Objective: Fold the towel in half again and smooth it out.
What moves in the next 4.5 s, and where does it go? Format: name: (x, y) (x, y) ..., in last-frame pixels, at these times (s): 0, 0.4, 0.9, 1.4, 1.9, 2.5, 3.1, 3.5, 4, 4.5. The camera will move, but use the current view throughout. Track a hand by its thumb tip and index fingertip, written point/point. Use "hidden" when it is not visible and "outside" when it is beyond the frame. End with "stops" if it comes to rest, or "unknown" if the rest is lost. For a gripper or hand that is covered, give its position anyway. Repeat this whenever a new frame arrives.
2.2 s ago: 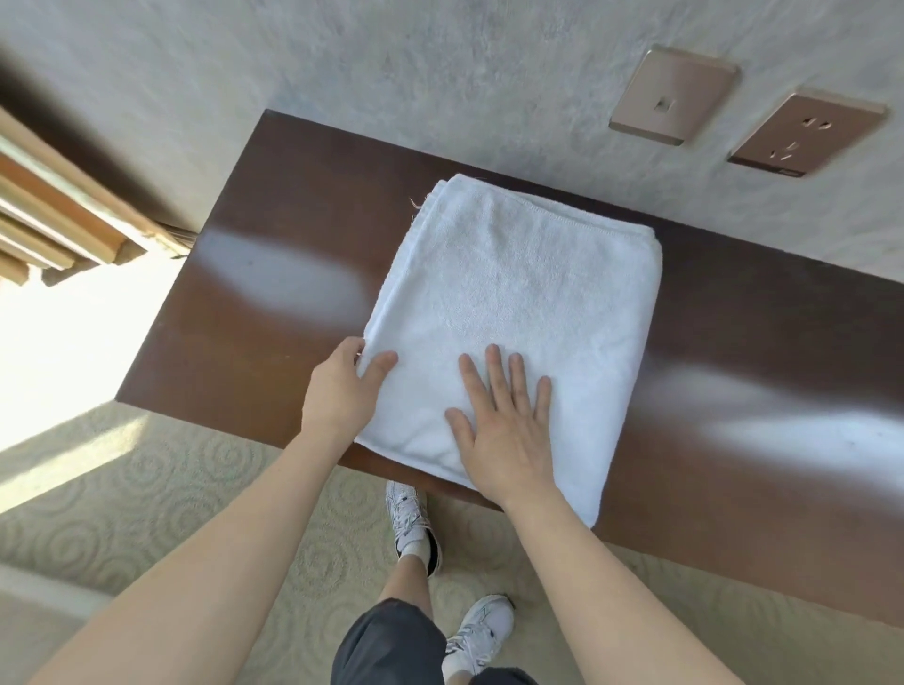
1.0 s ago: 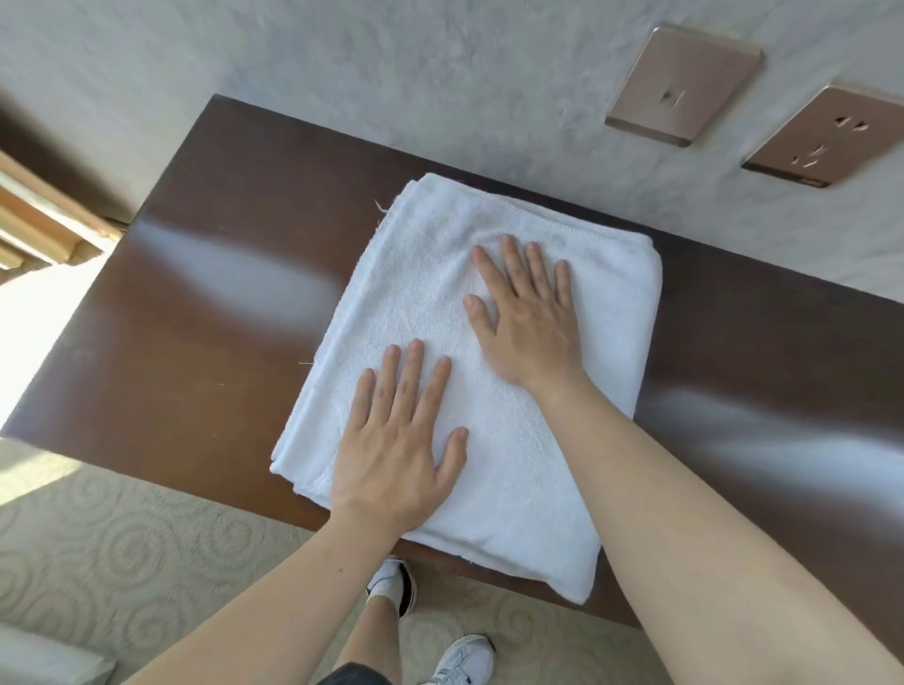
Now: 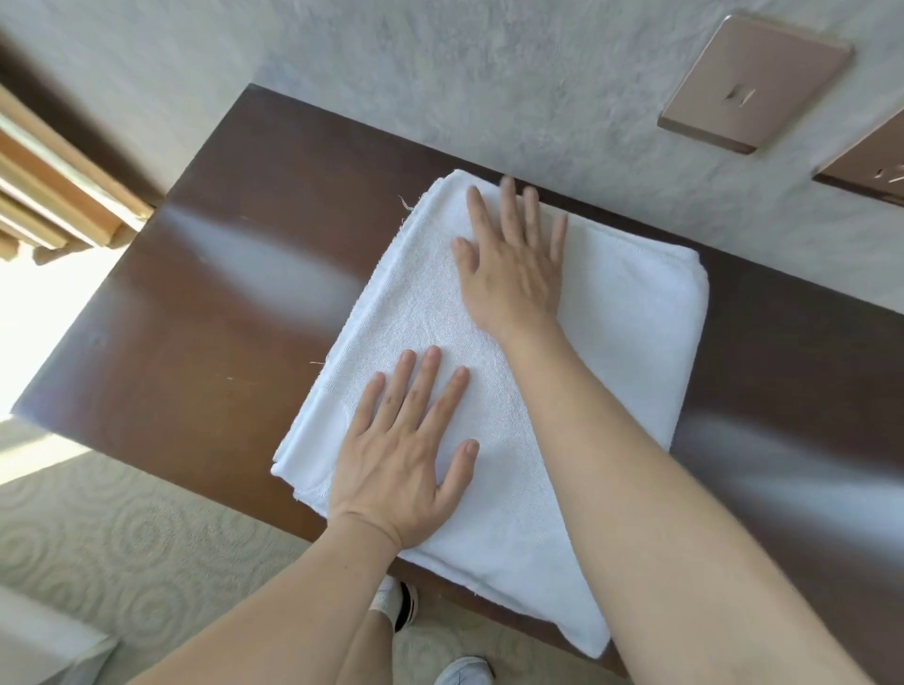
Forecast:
white towel with embossed lettering: (497, 395) (510, 385) (508, 381) (507, 384) (513, 378) (499, 384) (535, 406) (542, 419) (542, 454) (542, 464)
left hand: (464, 436)/(455, 367) (460, 436)/(455, 370) (506, 442)/(512, 374) (503, 445)/(510, 370) (457, 426)/(455, 347) (477, 412)/(442, 330) (493, 374)/(518, 308) (501, 353)/(520, 311) (490, 525)/(497, 437) (466, 645)/(495, 563)
right hand: (464, 238)/(481, 194) (549, 444)/(579, 393) (562, 458)/(588, 405) (526, 531)/(574, 471) (544, 526)/(598, 473) (562, 287)/(571, 244) (637, 366)/(684, 326) (631, 423)/(684, 387) (607, 495)/(670, 468) (533, 646)/(565, 550)

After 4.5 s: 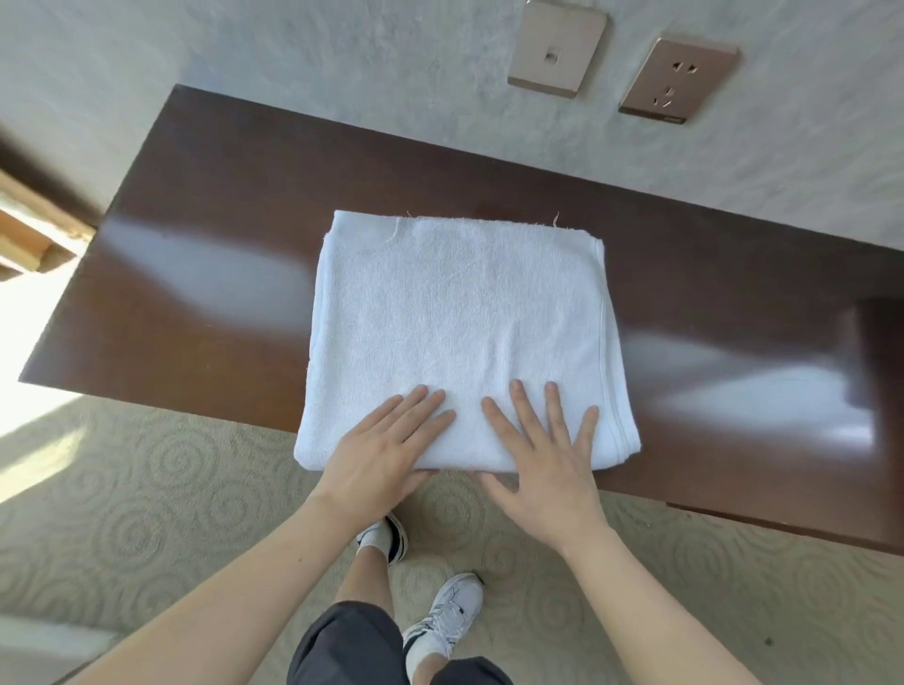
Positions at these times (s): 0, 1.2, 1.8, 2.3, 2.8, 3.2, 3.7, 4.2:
white towel with embossed lettering: (466, 343) (460, 253) (471, 227) (463, 219) (471, 212) (469, 216) (471, 216) (463, 225)
left hand: (430, 479)/(442, 417) (430, 212)/(417, 228) (429, 155)/(405, 176) (410, 138)/(376, 188) (487, 193)/(473, 180) (444, 196)/(435, 171) (458, 195)/(441, 172) (377, 175)/(362, 175)
right hand: (479, 471)/(492, 400) (494, 225)/(543, 247) (498, 165)/(526, 189) (495, 138)/(531, 176) (515, 134)/(531, 160) (488, 199)/(492, 175) (495, 187)/(507, 162) (523, 202)/(529, 176)

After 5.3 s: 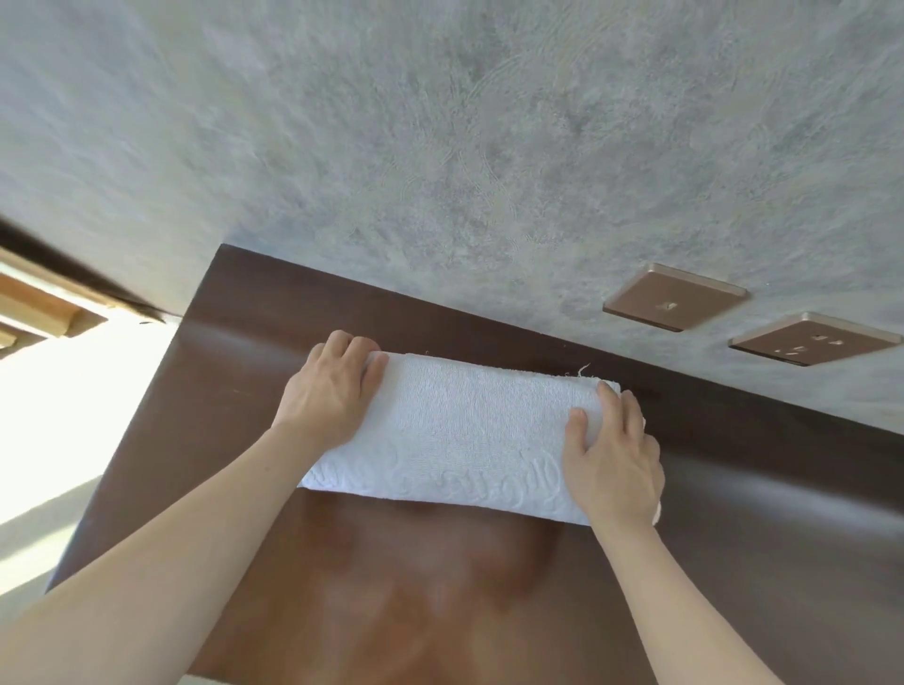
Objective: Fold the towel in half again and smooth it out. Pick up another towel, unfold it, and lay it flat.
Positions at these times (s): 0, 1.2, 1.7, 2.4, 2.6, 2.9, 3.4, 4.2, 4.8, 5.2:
white towel with embossed lettering: (473, 435) (346, 346) (345, 344) (340, 346) (345, 346) (348, 343) (323, 333) stops
left hand: (377, 353)/(375, 358) (225, 250)/(209, 240) (318, 324)/(329, 278) (302, 323)/(311, 269) (254, 308)/(259, 255) (267, 326)/(287, 275) (520, 510)/(530, 411) unknown
right hand: (580, 411)/(606, 381) (432, 326)/(475, 313) (345, 338)/(375, 302) (334, 336)/(369, 297) (403, 354)/(442, 316) (423, 359)/(477, 322) (712, 606)/(745, 542) unknown

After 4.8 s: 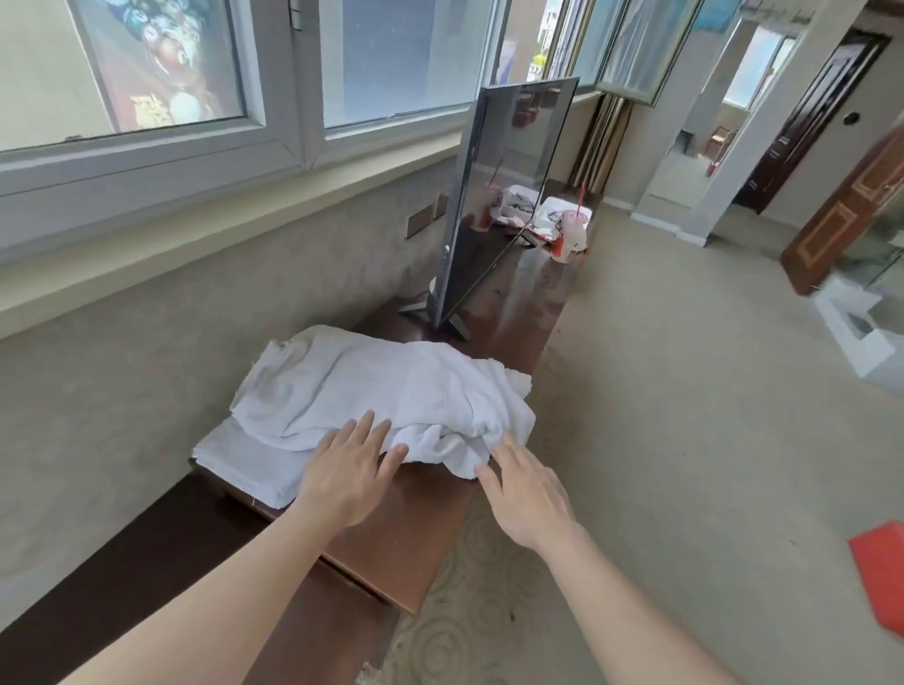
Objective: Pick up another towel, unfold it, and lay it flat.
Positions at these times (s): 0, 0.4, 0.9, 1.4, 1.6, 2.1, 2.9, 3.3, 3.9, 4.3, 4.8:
plain white towel with frayed edges: (388, 384) (388, 384) (397, 408) (401, 407) (402, 400) (392, 378) outside outside outside outside outside
left hand: (399, 443)/(385, 414) (409, 377)/(394, 369) (393, 368)/(372, 353) (385, 353)/(371, 371) (382, 343)/(368, 367) (362, 317)/(343, 349) outside outside outside outside outside
right hand: (481, 461)/(493, 438) (452, 379)/(460, 370) (418, 357)/(430, 349) (424, 348)/(431, 353) (435, 332)/(436, 346) (419, 297)/(419, 320) (3, 643)/(60, 648) outside outside outside outside

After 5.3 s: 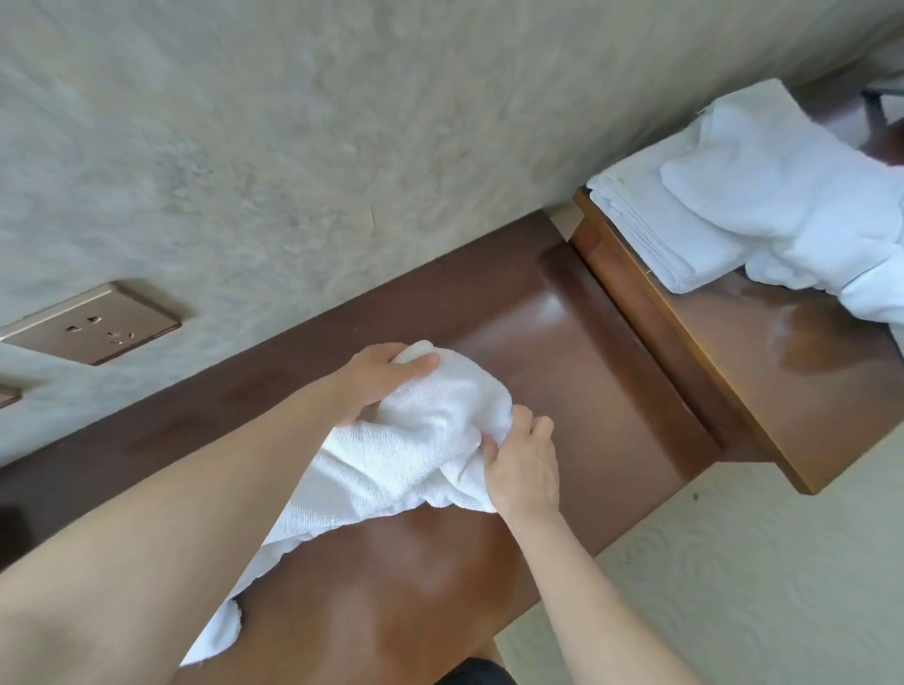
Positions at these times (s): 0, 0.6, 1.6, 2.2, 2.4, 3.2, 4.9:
plain white towel with frayed edges: (346, 473) (435, 446) (440, 440) (411, 427) (424, 420) (415, 440) (343, 478)
left hand: (440, 358)/(432, 371) (499, 307)/(475, 280) (523, 317)/(488, 333) (545, 342)/(536, 297) (546, 346)/(543, 299) (416, 412)/(406, 385) (153, 533)/(169, 567)
right hand: (489, 435)/(514, 413) (573, 369)/(585, 378) (583, 376)/(598, 375) (558, 374)/(567, 337) (550, 392)/(557, 351) (471, 418)/(477, 371) (268, 549)/(262, 586)

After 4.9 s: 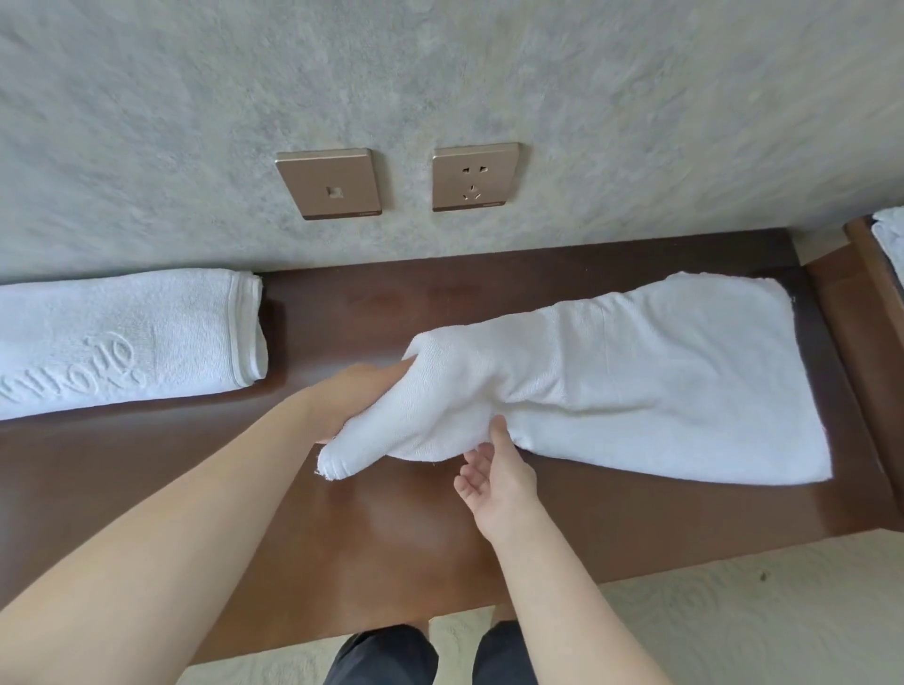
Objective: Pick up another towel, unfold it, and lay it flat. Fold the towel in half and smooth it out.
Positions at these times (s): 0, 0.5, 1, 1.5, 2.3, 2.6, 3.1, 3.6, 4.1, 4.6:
plain white towel with frayed edges: (579, 381) (577, 383) (563, 395) (556, 397) (535, 407) (533, 400) (507, 403) (492, 406) (498, 412) (508, 411)
left hand: (417, 362)/(407, 396) (393, 326)/(405, 362) (375, 330)/(368, 312) (362, 347)/(312, 328) (332, 340)/(314, 326) (321, 350)/(289, 364) (317, 430)/(322, 428) (312, 484)/(305, 489) (315, 469)/(265, 460) (320, 460)/(267, 442)
right hand: (488, 415)/(469, 444) (478, 403)/(453, 405) (464, 474)/(465, 453) (521, 464)/(509, 460) (515, 483)/(503, 482) (490, 478)/(493, 536) (374, 329)/(375, 321) (322, 328)/(346, 317) (354, 321)/(385, 311) (356, 312)/(379, 310)

